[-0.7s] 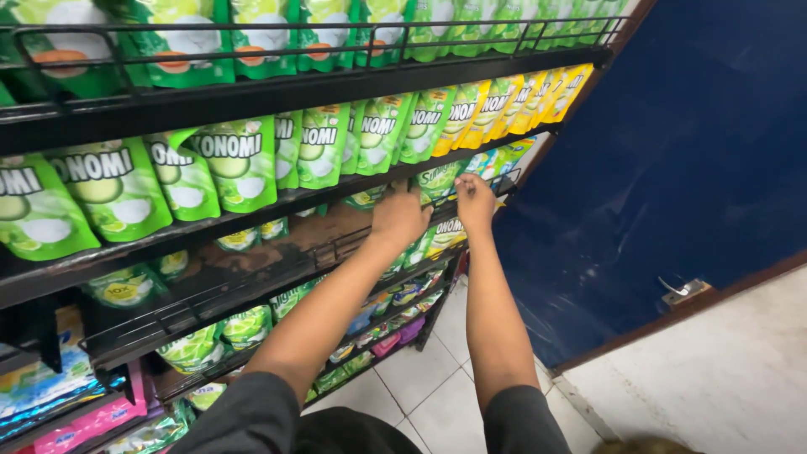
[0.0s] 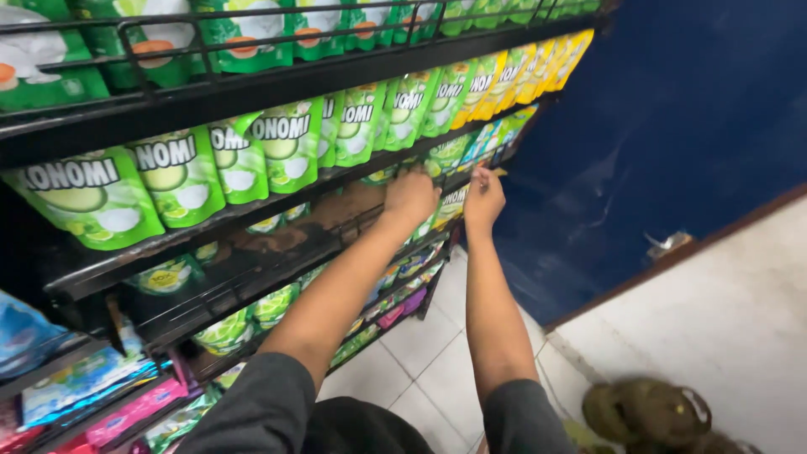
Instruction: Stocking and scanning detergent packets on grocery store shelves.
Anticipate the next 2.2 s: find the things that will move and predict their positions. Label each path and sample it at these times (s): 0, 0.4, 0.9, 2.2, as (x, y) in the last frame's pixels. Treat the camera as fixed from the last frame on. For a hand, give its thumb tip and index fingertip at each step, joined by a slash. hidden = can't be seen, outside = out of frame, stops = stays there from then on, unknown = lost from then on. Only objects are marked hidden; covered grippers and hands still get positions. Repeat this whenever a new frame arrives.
left hand: (441, 193)/(426, 177) (382, 375)/(377, 374) outside outside
right hand: (472, 175)/(473, 172) (399, 397)/(395, 402) outside outside

